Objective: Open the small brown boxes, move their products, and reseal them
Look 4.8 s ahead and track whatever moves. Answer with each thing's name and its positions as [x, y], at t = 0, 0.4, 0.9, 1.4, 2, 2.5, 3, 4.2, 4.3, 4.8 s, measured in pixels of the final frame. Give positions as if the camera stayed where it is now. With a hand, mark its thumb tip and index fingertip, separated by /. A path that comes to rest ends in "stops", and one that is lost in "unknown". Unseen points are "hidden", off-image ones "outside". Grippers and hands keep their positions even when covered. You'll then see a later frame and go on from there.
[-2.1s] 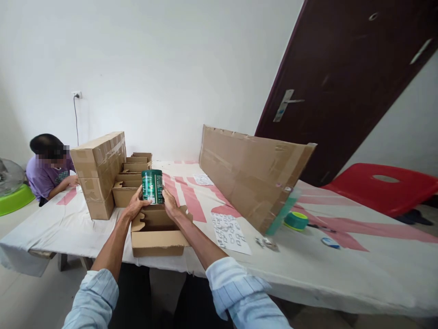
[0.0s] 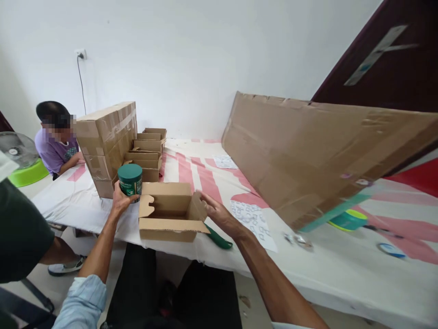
green lidded tub: [130, 181] [138, 178] [144, 173] [149, 161] [152, 157] [149, 152] [149, 152] hidden hidden hidden
small brown cardboard box: [170, 215] [172, 215] [179, 220] [184, 224] [184, 224] [180, 211] [142, 178] [145, 166] [145, 166] [150, 163]
green utility knife: [218, 239] [218, 239] [218, 239] [218, 239] [218, 239] [218, 239] [218, 239] [214, 219] [213, 218] [217, 216]
left hand: [138, 195]/[124, 181] [143, 196]/[131, 182] [146, 196]/[137, 184] [150, 183]/[140, 172] [154, 178]/[143, 168] [142, 178]/[138, 177] [135, 202]/[135, 203] unknown
right hand: [202, 204]/[192, 191] [191, 212]/[189, 204] [200, 214]/[196, 215] [204, 215]/[203, 212] [205, 215]/[205, 212] [202, 208]/[197, 208] [161, 173]/[162, 170] [216, 233]/[212, 225] stops

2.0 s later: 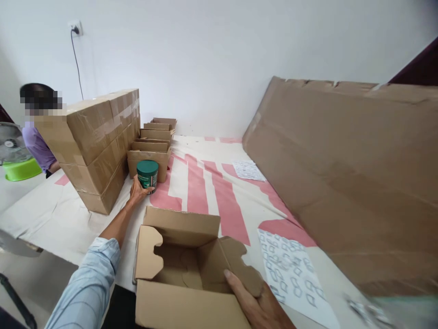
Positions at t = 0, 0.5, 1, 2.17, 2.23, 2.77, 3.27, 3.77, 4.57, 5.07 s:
green lidded tub: [147, 175] [131, 194] [131, 194] hidden hidden hidden hidden hidden hidden hidden
small brown cardboard box: [190, 274] [186, 254] [135, 195] [142, 176] [142, 175] [148, 172] [145, 185] stops
green utility knife: outside outside outside [233, 270] [231, 267] [232, 262] [233, 262] [230, 264] [225, 284] [226, 287]
left hand: [154, 188]/[141, 174] [135, 195]/[131, 191] [124, 231]/[124, 229] unknown
right hand: [224, 267]/[221, 255] [219, 258]/[210, 249] [161, 192]/[164, 184] [236, 286]/[230, 272] [236, 285]/[230, 271] [232, 279]/[230, 266] [232, 278]/[231, 265] [233, 280]/[231, 267] [233, 305]/[230, 288] [230, 306]/[228, 288]

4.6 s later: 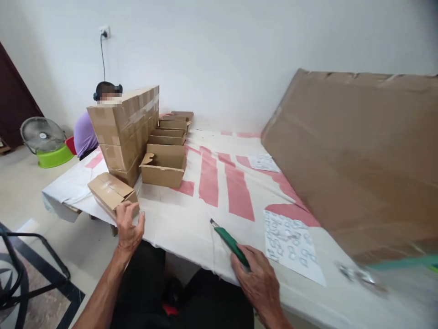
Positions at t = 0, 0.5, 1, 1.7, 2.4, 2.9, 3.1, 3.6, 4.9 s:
small taped brown cardboard box: [112, 195] [114, 197] [178, 226] [204, 223] [203, 222] [196, 222] [193, 226] [194, 226] [168, 212]
green utility knife: [230, 242] [229, 243] [242, 247] stops
small white sticker label: hidden [118, 216] [133, 216] [159, 218] [164, 217] [168, 218] [168, 221] [173, 228] [383, 270]
left hand: [139, 211]/[139, 205] [92, 182]/[88, 181] [141, 232]/[139, 212] [166, 252]/[158, 207] [171, 251]/[161, 215] [180, 253]/[165, 212] [184, 253]/[167, 211] [188, 253]/[170, 210] [151, 231]/[143, 201]
right hand: [234, 254]/[234, 244] [232, 251]/[232, 241] [190, 229]/[198, 212] [222, 228]/[220, 213] [221, 225]/[218, 215] [178, 220]/[172, 217] [167, 220]/[167, 223] [171, 217]/[173, 226] [385, 266]/[379, 273]

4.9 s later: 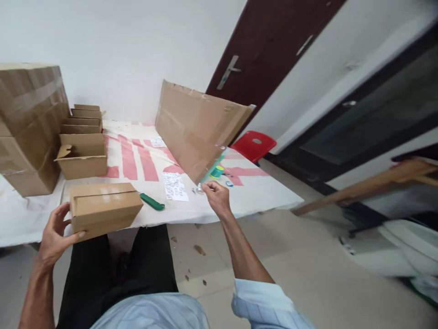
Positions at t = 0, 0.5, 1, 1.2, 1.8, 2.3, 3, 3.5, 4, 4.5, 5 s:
small taped brown cardboard box: [104, 208] [100, 205] [98, 205] [99, 206] [102, 211] [104, 217] stops
green utility knife: [152, 202] [152, 202] [152, 202] [152, 202] [152, 202] [152, 202] [149, 205] [115, 198] [97, 201] [89, 201] [146, 184]
left hand: [85, 230]/[70, 204] [86, 226]/[71, 204] [83, 225]/[70, 204] [87, 225]/[72, 202] [87, 235]/[71, 209] [80, 236]/[67, 208] [83, 237]/[68, 217] [81, 232]/[74, 213] [83, 233]/[75, 211] [82, 233]/[75, 211] [81, 233]/[72, 208]
right hand: [200, 184]/[200, 188] [204, 186]/[202, 190] [199, 186]/[199, 188] [199, 186]/[199, 188] [204, 189]/[202, 193] [169, 183]/[167, 185] [154, 208]/[152, 205] [118, 198]/[119, 200] [101, 201]/[105, 203] [96, 199]/[103, 197] [146, 184]/[148, 186]

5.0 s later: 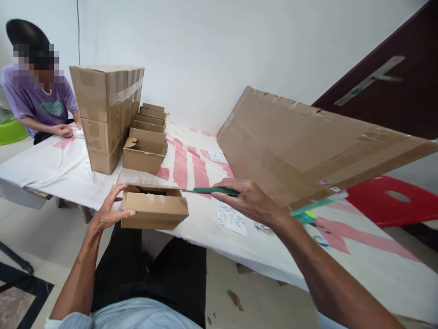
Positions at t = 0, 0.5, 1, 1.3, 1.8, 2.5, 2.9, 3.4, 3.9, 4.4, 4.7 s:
green utility knife: [215, 191] [193, 213] [199, 210] stops
left hand: [134, 212]/[130, 187] [135, 205]/[134, 196] [134, 205]/[132, 202] [132, 206]/[130, 204] [133, 208]/[133, 203] [141, 211]/[137, 191] [142, 210]/[138, 191] [144, 213]/[137, 193] [144, 214]/[140, 193] stops
right hand: [211, 191]/[211, 194] [194, 206]/[193, 204] [181, 198]/[175, 194] [175, 200]/[167, 195] [155, 200]/[147, 193] [156, 196]/[151, 196] [154, 193]/[150, 198] [153, 192]/[149, 197] [154, 194]/[150, 199] [158, 190]/[154, 195] [157, 194]/[152, 195]

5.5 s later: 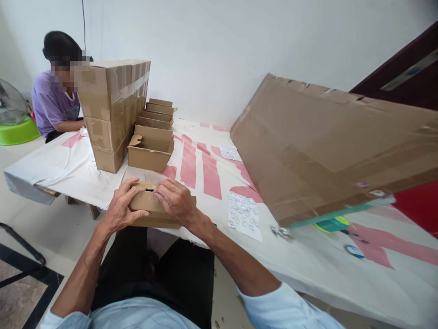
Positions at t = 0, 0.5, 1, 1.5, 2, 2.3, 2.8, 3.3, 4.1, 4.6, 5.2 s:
small taped brown cardboard box: [157, 206] [159, 206] [160, 206] [160, 206] [154, 196] [151, 186] stops
strip of clear tape: hidden [154, 198] [158, 202] [158, 208] [191, 211] [235, 222] [301, 271] [317, 302] [347, 299] [228, 277] [191, 279]
crumpled wad of tape and labels: [281, 233] [281, 233] [281, 233] [281, 233] [281, 233] [281, 233] [281, 233] [297, 214] [306, 240] [203, 235] [180, 238]
left hand: [149, 213]/[146, 192] [149, 212]/[148, 190] [148, 211]/[148, 190] [152, 205]/[145, 193] [143, 192]/[141, 177] [142, 186]/[142, 166] [282, 206]/[283, 206] [308, 222]/[294, 214] [358, 257]/[329, 235] [223, 242]/[215, 233] [184, 236]/[194, 225]
right hand: [156, 191]/[154, 198] [159, 200]/[152, 202] [163, 204]/[154, 206] [160, 214]/[153, 219] [201, 204]/[195, 207] [241, 219]/[238, 221] [316, 272]/[300, 271] [340, 308]/[313, 302] [385, 313]/[346, 303] [243, 275]/[233, 273] [201, 277]/[200, 274]

